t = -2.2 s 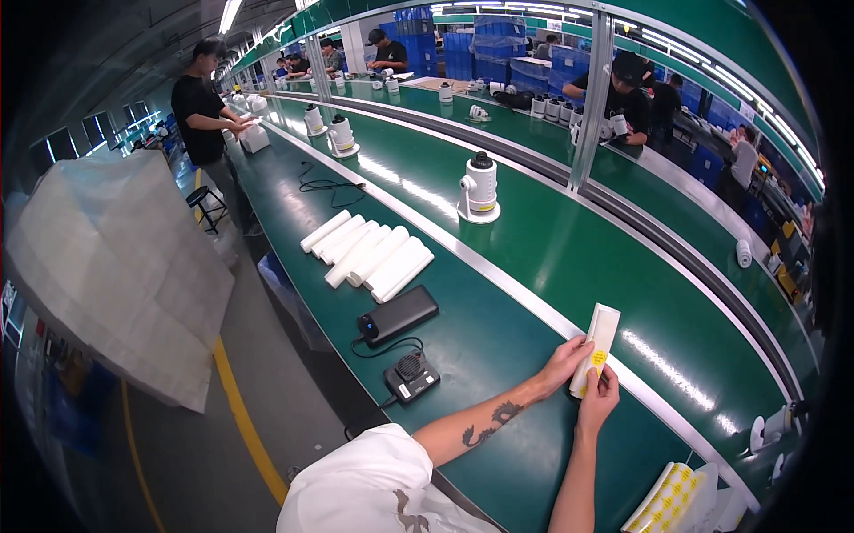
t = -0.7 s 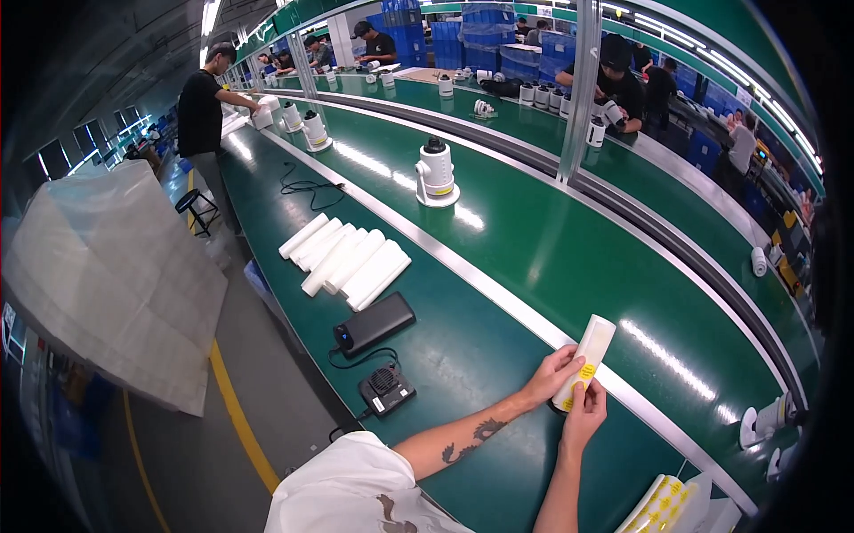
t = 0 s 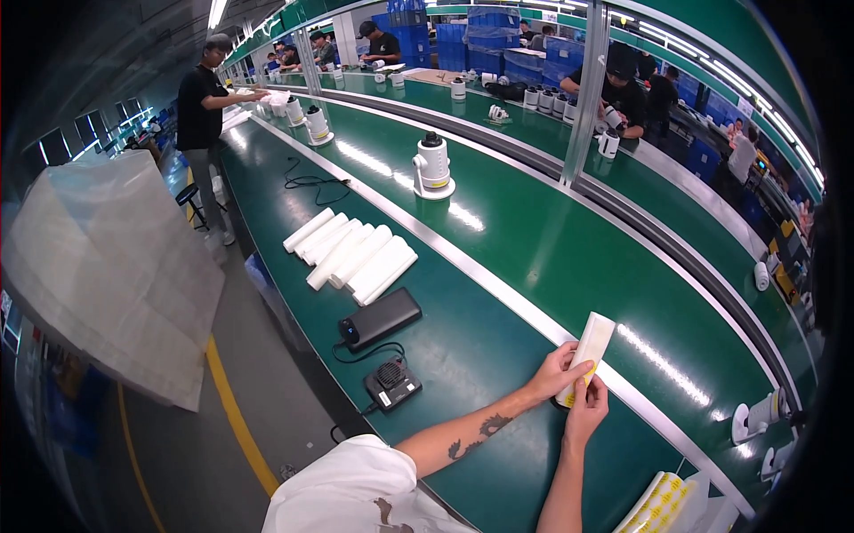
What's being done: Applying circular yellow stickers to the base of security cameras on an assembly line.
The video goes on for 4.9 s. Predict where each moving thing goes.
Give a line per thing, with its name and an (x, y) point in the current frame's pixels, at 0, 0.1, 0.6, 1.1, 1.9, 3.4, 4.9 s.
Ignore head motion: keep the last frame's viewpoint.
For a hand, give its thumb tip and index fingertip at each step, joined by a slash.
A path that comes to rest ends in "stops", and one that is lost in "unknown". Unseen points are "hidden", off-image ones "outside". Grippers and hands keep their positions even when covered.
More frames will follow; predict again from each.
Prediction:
rolled white backing sheet with yellow stickers: (584, 358) (585, 357) (562, 348) (556, 344) (579, 362) (593, 403) (531, 395)
white security camera with black cap: (758, 417) (758, 417) (758, 417) (758, 417) (751, 403) (555, 458) (549, 462)
left hand: (591, 364)/(590, 348) (590, 363)/(591, 348) (578, 355)/(581, 345) (572, 352)/(574, 344) (584, 346)/(598, 352) (613, 404)/(628, 381) (531, 477)/(549, 459)
right hand: (583, 380)/(588, 373) (583, 380)/(588, 373) (572, 375)/(584, 367) (575, 378)/(589, 370) (739, 419)/(744, 424) (615, 415)/(626, 404) (577, 478)/(587, 482)

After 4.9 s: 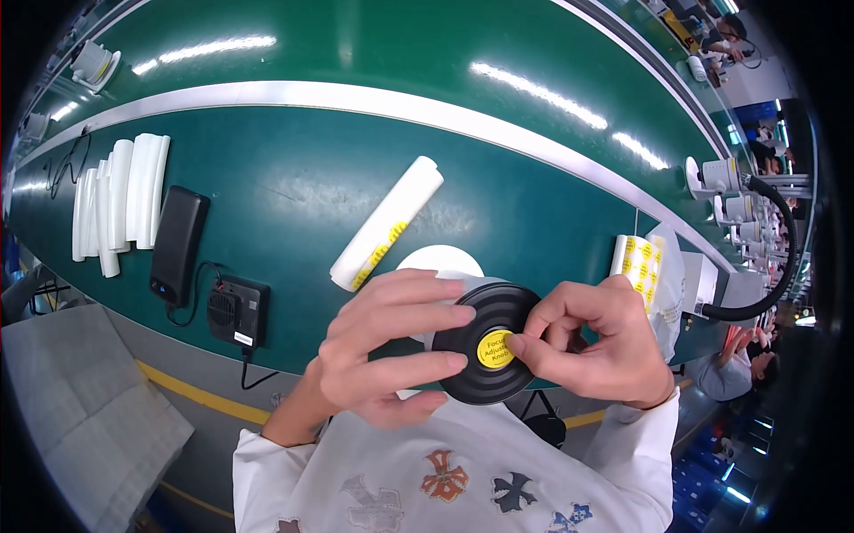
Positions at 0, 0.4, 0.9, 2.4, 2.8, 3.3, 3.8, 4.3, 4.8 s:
white security camera with black cap: (467, 324) (468, 325) (470, 324) (460, 312) (445, 314) (553, 314) (515, 309) (529, 244) (524, 233)
left hand: (450, 385)/(461, 353) (457, 390)/(472, 364) (464, 391)/(485, 366) (480, 402)/(479, 355) (451, 400)/(427, 354) (414, 253)/(476, 227) (457, 250)/(473, 218) (451, 219)/(444, 159) (465, 255)/(442, 159)
right hand: (522, 341)/(540, 343) (521, 345)/(541, 344) (523, 344)/(539, 340) (503, 321)/(500, 274) (474, 370)/(423, 273) (616, 261)/(551, 202) (523, 348)/(497, 284) (551, 270)/(547, 202) (550, 264)/(554, 191)

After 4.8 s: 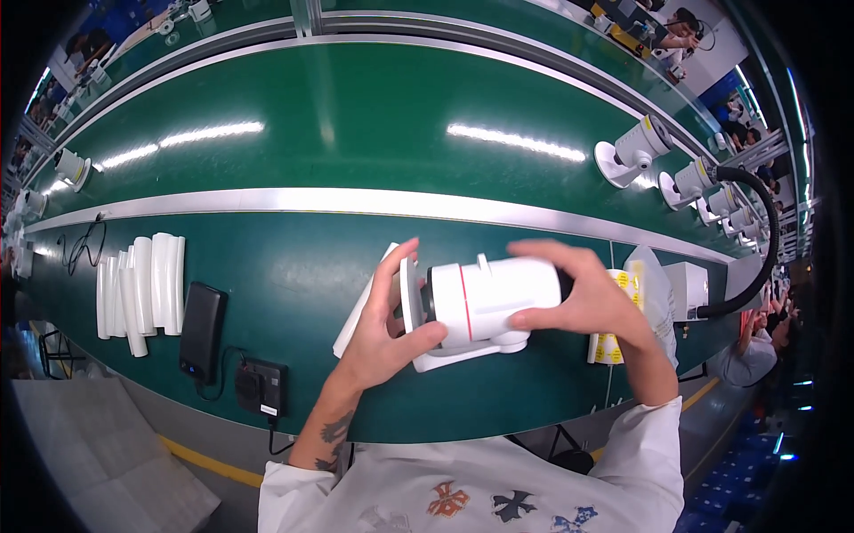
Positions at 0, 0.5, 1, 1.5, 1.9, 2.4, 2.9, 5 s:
rolled white backing sheet with yellow stickers: (360, 306) (384, 302) (387, 302) (397, 290) (440, 282) (476, 273) (464, 281) (395, 311)
white security camera with black cap: (483, 304) (532, 137) (240, 117) stops
white security camera with black cap: (634, 149) (634, 149) (629, 145) (576, 245) (473, 387) (479, 391) (479, 391) (490, 394)
left hand: (443, 326)/(415, 247) (401, 302)/(377, 258) (394, 282)/(394, 257) (387, 273)/(395, 240) (433, 273)/(443, 228) (495, 289)/(499, 224) (491, 296)/(491, 245) (480, 450)/(490, 430)
right hand: (518, 321)/(517, 254) (486, 109)/(506, 82) (608, 157)/(621, 162) (576, 284)/(584, 275) (498, 406)/(496, 380) (513, 300)/(517, 282) (506, 302)/(515, 290) (528, 403)/(542, 400)

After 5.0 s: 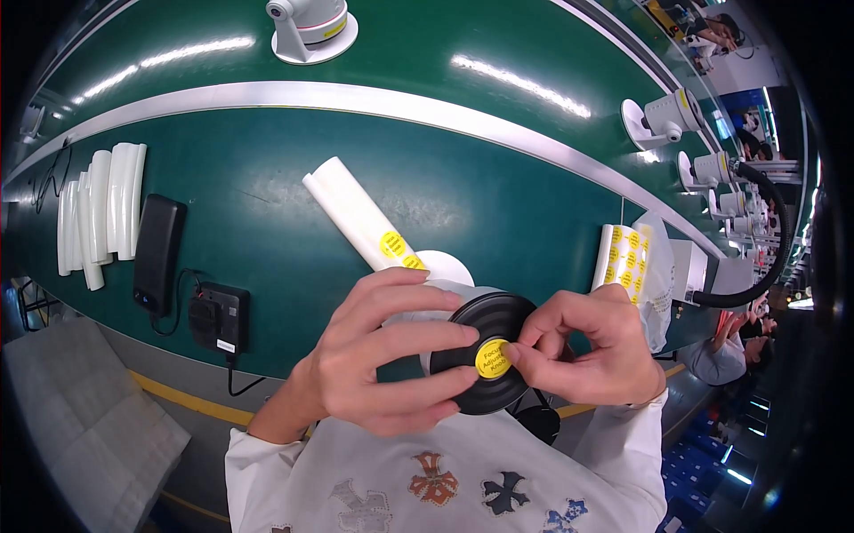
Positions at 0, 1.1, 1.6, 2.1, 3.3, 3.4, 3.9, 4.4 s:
rolled white backing sheet with yellow stickers: (363, 220) (363, 220) (363, 220) (363, 220) (430, 202) (432, 207) (386, 190) (394, 175)
white security camera with black cap: (470, 333) (459, 331) (523, 312) (526, 345) (548, 20) (538, 19) outside outside
white security camera with black cap: (663, 117) (663, 117) (663, 117) (663, 117) (663, 117) (663, 117) (615, 64) (527, 272)
left hand: (454, 403)/(469, 379) (468, 413)/(483, 378) (397, 357)/(373, 202) (385, 276)/(460, 230) (420, 229)/(402, 178) (418, 237)/(406, 194) (385, 196)/(397, 172) (391, 183)/(404, 155)
right hand: (516, 351)/(532, 350) (501, 358)/(482, 267) (581, 360)/(571, 247) (634, 368)/(572, 214) (492, 9)/outside (473, 2)/outside (587, 82)/(591, 97) (528, 300)/(546, 263)

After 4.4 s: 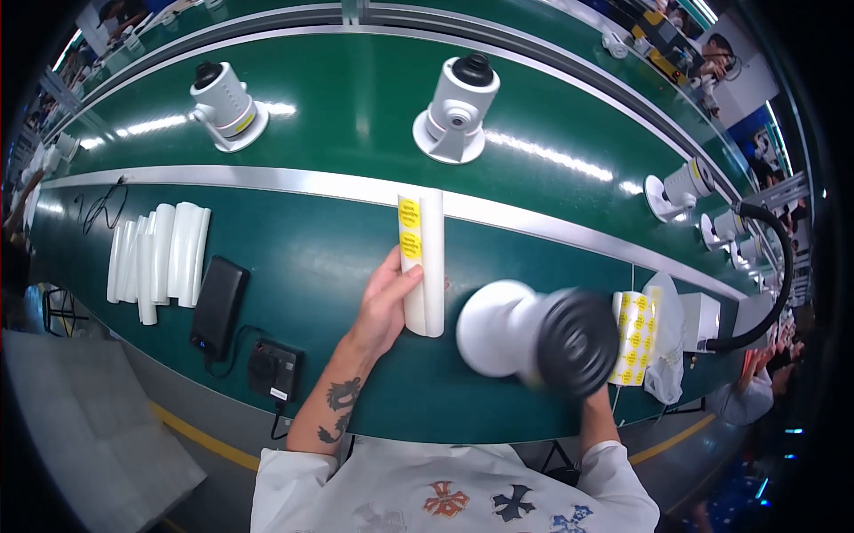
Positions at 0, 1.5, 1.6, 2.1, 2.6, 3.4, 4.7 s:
rolled white backing sheet with yellow stickers: (422, 263) (475, 253) (472, 262) (486, 275) (440, 285) stops
white security camera with black cap: (536, 337) (493, 386) (493, 386) (493, 386) (493, 386) (519, 400) (541, 410)
left hand: (419, 269)/(429, 245) (501, 281)/(506, 237) (504, 287)/(511, 242) (525, 306)/(523, 256) (462, 296)/(439, 260) (504, 448)/(519, 433) (550, 463)/(566, 429)
right hand: (541, 363)/(555, 329) (506, 304)/(522, 263) (516, 303)/(524, 274) (536, 309)/(540, 292) (581, 415)/(593, 407) (555, 421)/(576, 419) (580, 403)/(581, 378)

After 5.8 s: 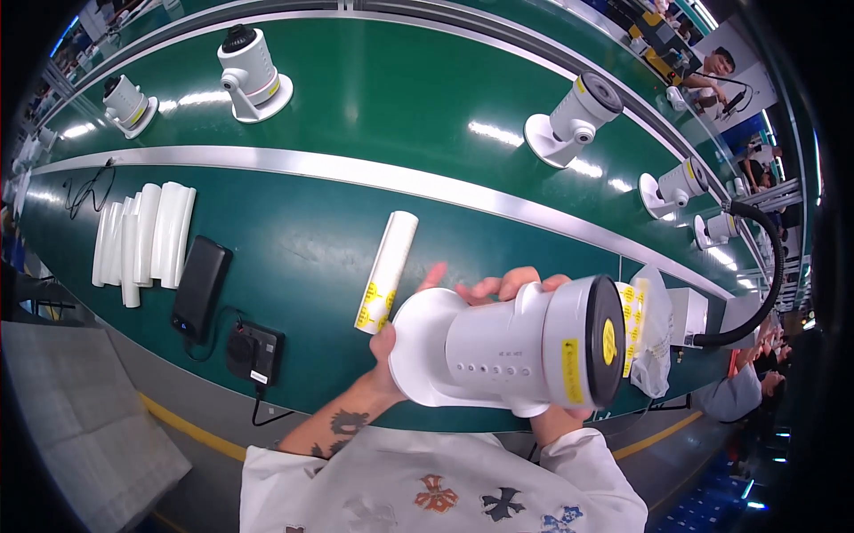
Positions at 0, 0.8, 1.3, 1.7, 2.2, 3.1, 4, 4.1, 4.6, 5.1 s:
rolled white backing sheet with yellow stickers: (386, 272) (386, 272) (386, 272) (386, 272) (401, 254) (451, 237) (476, 254) (478, 256) (431, 276) (458, 313)
white security camera with black cap: (507, 346) (505, 370) (492, 266) (429, 86) (365, 73) stops
white security camera with black cap: (575, 120) (575, 120) (575, 120) (575, 120) (527, 89) (457, 376) (501, 380) stops
left hand: (403, 336)/(445, 272) (447, 290)/(473, 313) (362, 211)/(438, 215) (416, 266)/(386, 236) (382, 220)/(393, 208) (431, 205)/(469, 179) (504, 267)/(486, 223) (509, 271)/(488, 226) (455, 261)/(416, 232) (495, 397)/(513, 374)
right hand: (579, 370)/(540, 257) (487, 405)/(528, 378) (559, 274)/(554, 171) (388, 79)/(413, 44) (516, 120)/(528, 133) (480, 400)/(490, 370) (526, 299)/(540, 286) (525, 303)/(541, 290) (589, 420)/(608, 405) (577, 410)/(591, 409)

